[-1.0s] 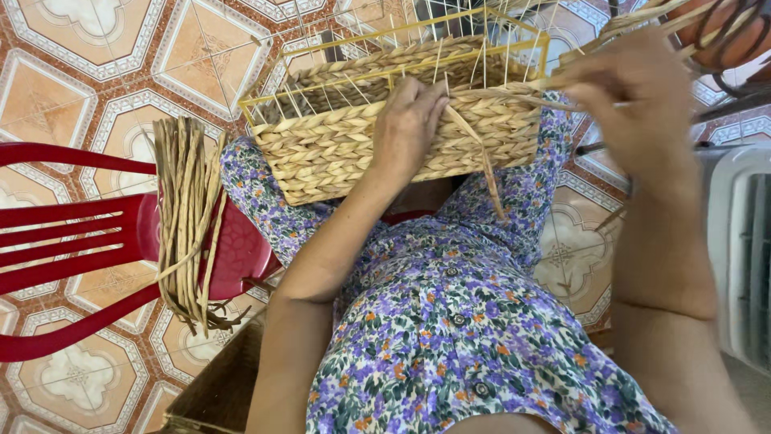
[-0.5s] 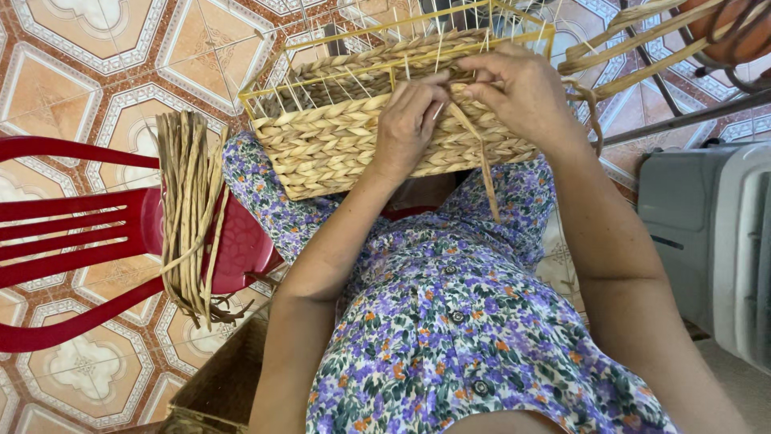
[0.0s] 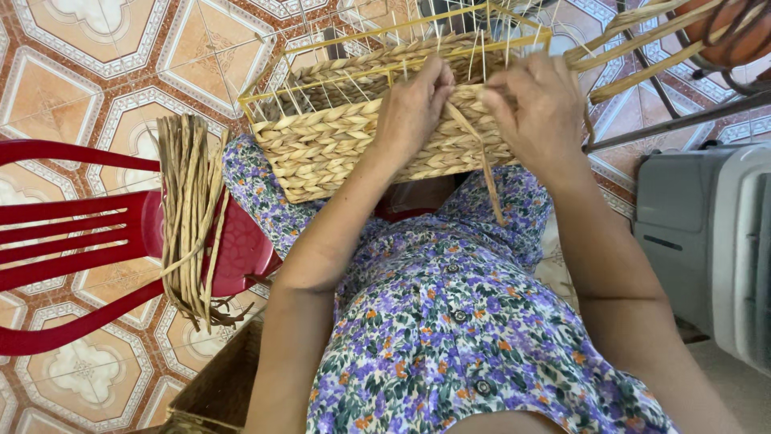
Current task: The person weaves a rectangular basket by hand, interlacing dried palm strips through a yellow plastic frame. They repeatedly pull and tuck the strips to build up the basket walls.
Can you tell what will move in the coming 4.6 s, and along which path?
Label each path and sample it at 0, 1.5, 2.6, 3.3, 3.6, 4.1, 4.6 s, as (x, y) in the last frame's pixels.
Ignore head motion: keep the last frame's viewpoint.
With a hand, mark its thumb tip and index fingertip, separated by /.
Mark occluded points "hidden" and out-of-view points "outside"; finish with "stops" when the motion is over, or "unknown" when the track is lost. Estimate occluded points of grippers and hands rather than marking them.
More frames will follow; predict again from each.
dried palm weaving strip: (530, 92) (523, 86) (551, 44) (560, 80) (518, 117) (512, 114) (537, 87)
left hand: (452, 82)/(446, 81) (461, 80)/(458, 76) (477, 78)/(473, 76) (481, 85)/(482, 87) (484, 86)/(494, 84) (479, 91)/(478, 65) (496, 91)/(501, 83)
right hand: (478, 110)/(489, 97) (516, 94)/(534, 84) (504, 84)/(499, 71) (502, 101)/(501, 86) (523, 93)/(535, 83) (490, 125)/(508, 111) (524, 97)/(524, 84)

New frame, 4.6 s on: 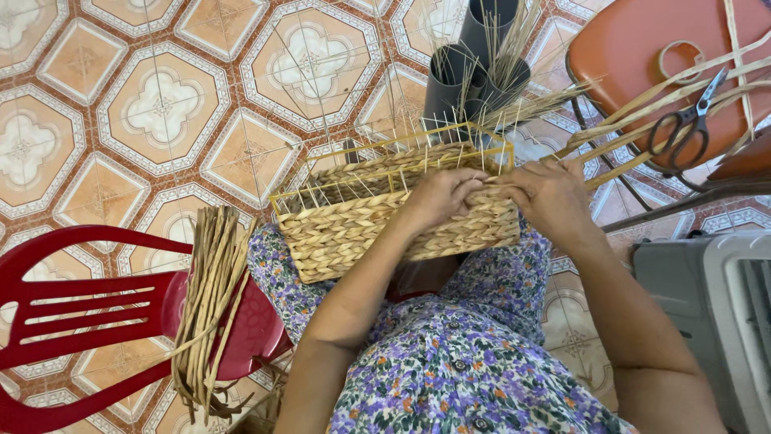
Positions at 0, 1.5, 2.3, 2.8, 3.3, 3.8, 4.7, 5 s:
dried palm weaving strip: (512, 181) (517, 184) (534, 137) (523, 171) (525, 187) (518, 191) (510, 159) (507, 152)
left hand: (481, 184)/(484, 177) (473, 169)/(473, 156) (488, 169)/(484, 170) (492, 176)/(491, 168) (498, 169)/(500, 163) (492, 165)/(477, 159) (508, 177)/(497, 172) (505, 171)/(494, 168)
right hand: (502, 189)/(501, 179) (525, 184)/(531, 178) (515, 172)/(511, 167) (504, 180)/(504, 176) (519, 180)/(519, 179) (504, 203)/(514, 178) (510, 162)/(513, 150) (513, 173)/(505, 159)

